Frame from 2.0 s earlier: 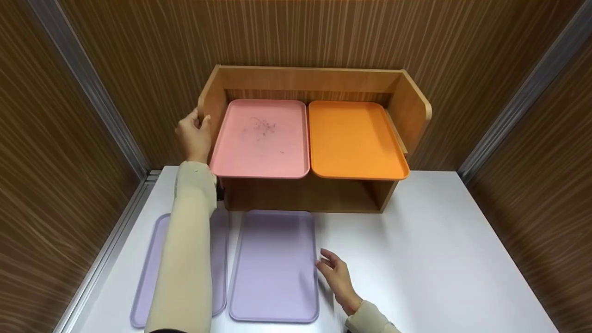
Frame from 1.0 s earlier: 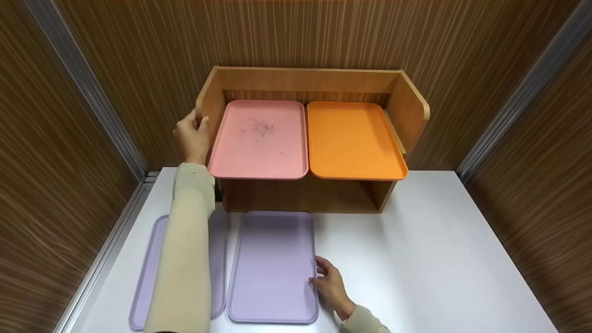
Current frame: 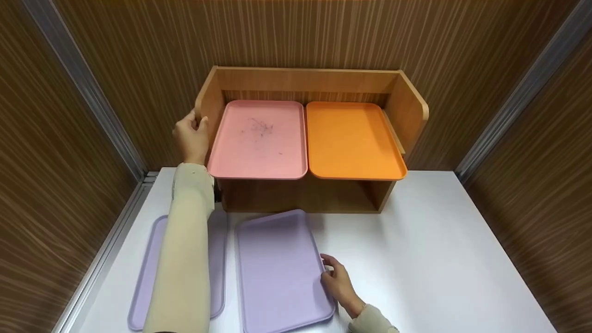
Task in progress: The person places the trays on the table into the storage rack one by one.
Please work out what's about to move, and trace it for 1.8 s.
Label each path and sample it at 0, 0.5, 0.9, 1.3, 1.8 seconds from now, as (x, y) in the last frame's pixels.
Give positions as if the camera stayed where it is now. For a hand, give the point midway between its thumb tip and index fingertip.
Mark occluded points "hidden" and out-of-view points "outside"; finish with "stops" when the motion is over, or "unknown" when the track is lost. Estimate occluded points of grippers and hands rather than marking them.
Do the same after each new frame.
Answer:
purple plastic tray: (283, 270) (290, 263) (295, 261) (302, 257) (314, 241)
right hand: (327, 262) (335, 253) (342, 251) (350, 248) (361, 239)

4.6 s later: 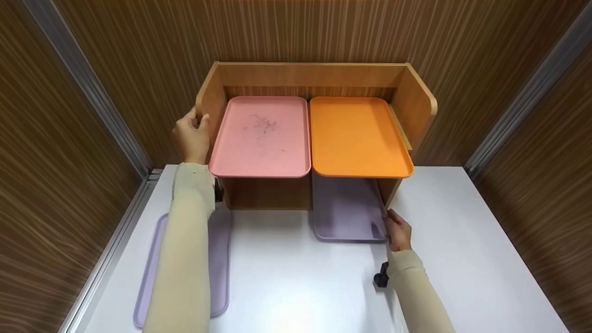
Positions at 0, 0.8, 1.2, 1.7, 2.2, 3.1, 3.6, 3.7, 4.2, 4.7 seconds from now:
left hand: (210, 108) (210, 116) (205, 145) (188, 196) (165, 245) (150, 276) (147, 282) (145, 282) (144, 281) (143, 277)
right hand: (392, 211) (401, 209) (410, 198) (422, 178) (428, 157) (428, 120) (428, 101) stops

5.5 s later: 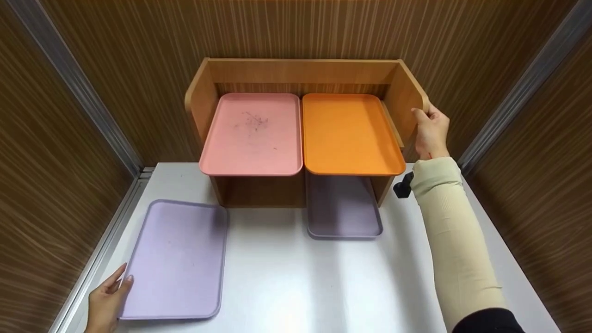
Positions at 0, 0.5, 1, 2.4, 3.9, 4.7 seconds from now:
purple plastic tray: (179, 259) (188, 264) (202, 267) (244, 238) (259, 203) (264, 196)
left hand: (136, 266) (146, 266) (159, 263) (204, 233) (227, 201) (235, 195)

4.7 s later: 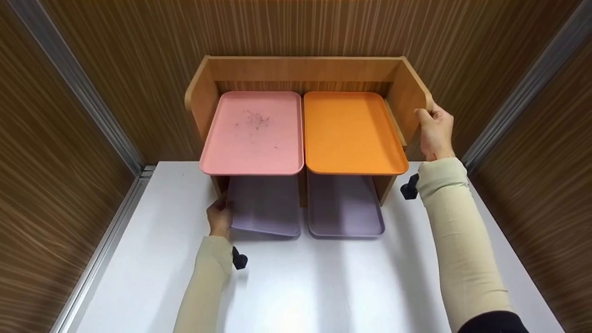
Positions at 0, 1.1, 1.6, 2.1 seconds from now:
left hand: (236, 194) (234, 198) (230, 200) (223, 198)

